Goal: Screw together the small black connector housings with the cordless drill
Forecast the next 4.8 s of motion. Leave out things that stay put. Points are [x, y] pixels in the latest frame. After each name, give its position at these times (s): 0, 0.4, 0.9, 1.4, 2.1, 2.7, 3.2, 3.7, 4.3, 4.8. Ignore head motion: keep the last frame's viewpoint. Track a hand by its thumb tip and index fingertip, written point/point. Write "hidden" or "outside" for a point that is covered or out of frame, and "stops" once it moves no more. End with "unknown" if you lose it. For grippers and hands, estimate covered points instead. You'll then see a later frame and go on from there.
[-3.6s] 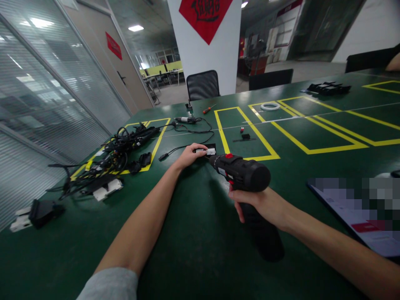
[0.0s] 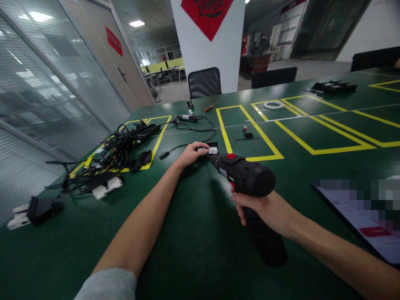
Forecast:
right hand: [232, 200]/[237, 210] [231, 201]/[238, 211] [232, 200]/[233, 202] [234, 200]/[237, 206] [233, 200]/[233, 202] [232, 198]/[238, 208] [232, 196]/[233, 199] [233, 198]/[234, 203] [232, 196]/[238, 209] [232, 197]/[238, 208]

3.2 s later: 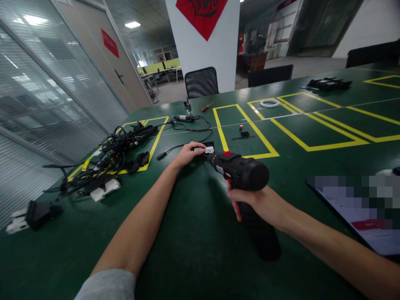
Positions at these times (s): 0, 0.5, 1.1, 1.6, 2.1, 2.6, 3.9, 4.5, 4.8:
black and red cordless drill: [246, 174] [246, 175] [246, 174] [246, 174] [246, 175] [246, 174] [246, 175] [219, 201] [209, 215]
left hand: [204, 151]/[206, 148] [204, 151]/[206, 148] [204, 151]/[206, 148] [204, 151]/[206, 148] [204, 151]/[206, 149] [204, 151]/[206, 148] [205, 153]/[206, 148] [202, 152]/[203, 145] [208, 160]/[207, 147]
right hand: [226, 195]/[228, 198] [227, 197]/[229, 201] [226, 195]/[233, 207] [227, 196]/[232, 206] [227, 196]/[233, 209] [226, 196]/[232, 207] [223, 193]/[228, 202] [218, 221]/[220, 212] [219, 235]/[220, 218]

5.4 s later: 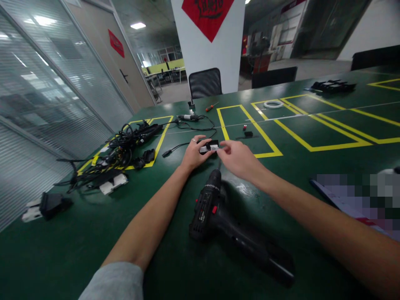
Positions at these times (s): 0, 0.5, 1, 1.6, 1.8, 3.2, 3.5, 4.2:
small black connector housing: [209, 145] [209, 151] [211, 147] [201, 143] [200, 143] hidden hidden [96, 236]
white plastic connector insert: [210, 148] [209, 149] [211, 149] [217, 141] [223, 141] [224, 142] [224, 141] [219, 144]
left hand: [212, 151]/[211, 140] [214, 156]/[215, 142] [210, 153]/[212, 146] [206, 146]/[203, 142] [203, 144]/[199, 140] unknown
right hand: [217, 153]/[217, 147] [218, 144]/[215, 136] [220, 154]/[215, 146] [223, 145]/[223, 141] [227, 144]/[228, 141] [225, 144]/[229, 143] [225, 144]/[229, 143] [222, 148]/[223, 146]

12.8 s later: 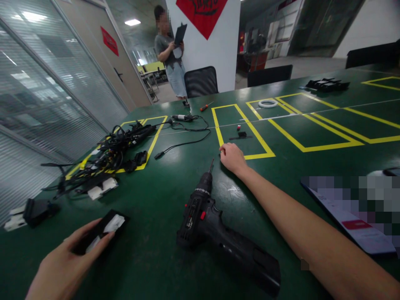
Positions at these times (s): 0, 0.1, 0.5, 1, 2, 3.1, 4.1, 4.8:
black and red cordless drill: [204, 221] [204, 221] [204, 221] [206, 218] [280, 173] [264, 184] [236, 177] [240, 177]
small black connector housing: hidden [106, 225] [144, 189] [206, 156] [207, 156] [206, 154] [204, 147] [207, 146]
white plastic connector insert: hidden [112, 225] [149, 191] [208, 159] [209, 157] [209, 155] [206, 149] [208, 148]
right hand: [224, 151]/[220, 152] [224, 151]/[220, 152] [196, 156]/[203, 154] [212, 242]/[208, 194] [246, 184]/[242, 188] [236, 198]/[236, 204] [210, 196]/[216, 190] [213, 198]/[216, 193]

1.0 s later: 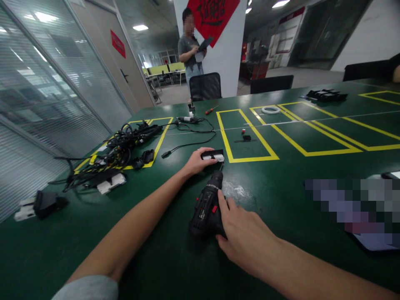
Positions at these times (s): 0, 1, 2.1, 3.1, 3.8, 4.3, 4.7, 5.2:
black and red cordless drill: [212, 214] [288, 171] [272, 181] [244, 175] [248, 175] [247, 166] stops
small black connector housing: [212, 155] [214, 156] [213, 153] [211, 147] stops
white plastic connector insert: [215, 158] [216, 156] [216, 154] [212, 149] [215, 149] [213, 146] stops
left hand: [217, 162]/[214, 151] [218, 159]/[218, 155] [216, 157]/[217, 155] [214, 152]/[213, 143] stops
right hand: [221, 236]/[216, 191] [258, 178]/[252, 183] [248, 192]/[246, 199] [222, 190]/[227, 185] [225, 192]/[227, 188] [231, 183]/[232, 182] stops

